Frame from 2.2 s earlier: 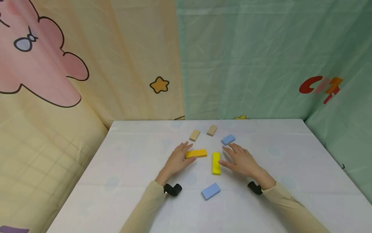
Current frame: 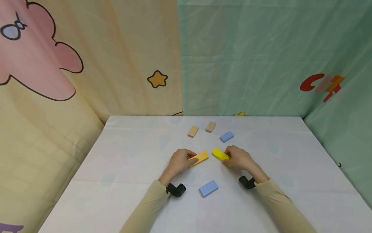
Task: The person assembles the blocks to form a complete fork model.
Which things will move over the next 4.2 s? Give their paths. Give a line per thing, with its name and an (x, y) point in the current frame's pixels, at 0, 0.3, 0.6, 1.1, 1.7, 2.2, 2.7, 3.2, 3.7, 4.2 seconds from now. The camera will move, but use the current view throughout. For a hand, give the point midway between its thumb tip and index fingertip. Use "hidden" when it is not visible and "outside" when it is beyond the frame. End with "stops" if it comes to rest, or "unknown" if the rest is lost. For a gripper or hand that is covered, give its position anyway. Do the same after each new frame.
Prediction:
long orange block: (198, 159) (198, 160) (199, 161) (209, 159) stops
long yellow block: (222, 157) (222, 157) (223, 158) (223, 157) (224, 156) (225, 156) (226, 148) (215, 144) (212, 145) (210, 144)
left hand: (196, 158) (196, 159) (197, 160) (207, 161) (207, 159) (211, 165) stops
right hand: (224, 160) (224, 161) (224, 161) (225, 159) (226, 158) (227, 160) (229, 153) (219, 146) (216, 146) (214, 145)

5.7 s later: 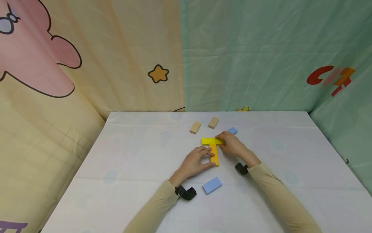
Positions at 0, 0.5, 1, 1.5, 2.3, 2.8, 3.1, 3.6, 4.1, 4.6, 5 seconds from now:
blue block: (212, 185) (212, 185) (212, 185) (212, 185) (216, 183) (229, 175) (232, 175) (231, 176) (229, 179) (222, 178) (219, 177)
right hand: (217, 143) (217, 143) (221, 146) (218, 176) (218, 185) (229, 179) (229, 176) (228, 178) (230, 180) (223, 183) (220, 182)

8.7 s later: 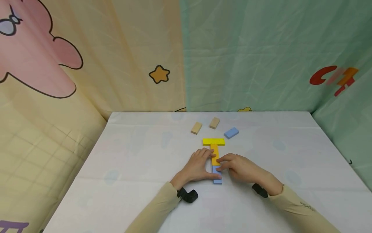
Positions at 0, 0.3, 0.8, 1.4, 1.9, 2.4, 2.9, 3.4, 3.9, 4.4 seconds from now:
blue block: (232, 133) (232, 133) (232, 133) (231, 133) (228, 133) (224, 132) stops
right hand: (223, 169) (223, 170) (226, 153) (230, 137) (227, 137) (225, 137) (225, 138) (224, 139) (225, 139) (225, 135)

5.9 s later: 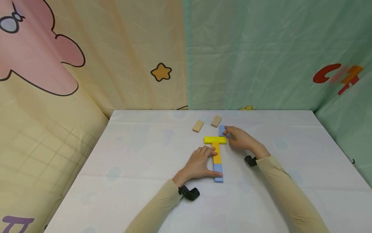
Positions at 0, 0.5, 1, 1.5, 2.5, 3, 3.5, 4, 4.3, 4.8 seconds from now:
natural wood block: (216, 121) (216, 121) (216, 121) (214, 125) (214, 130) stops
right hand: (227, 137) (225, 133) (217, 124) (216, 128) (216, 134) (216, 136) (216, 137) (215, 138) (214, 141) (214, 142)

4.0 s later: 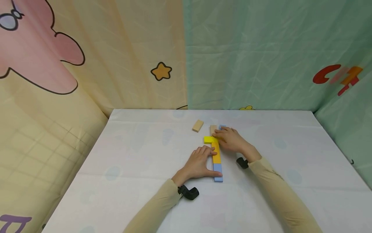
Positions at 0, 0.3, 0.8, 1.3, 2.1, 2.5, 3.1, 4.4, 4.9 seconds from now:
left hand: (218, 165) (218, 165) (218, 165) (218, 165) (218, 165) (219, 165) (219, 164) (207, 136) (208, 138)

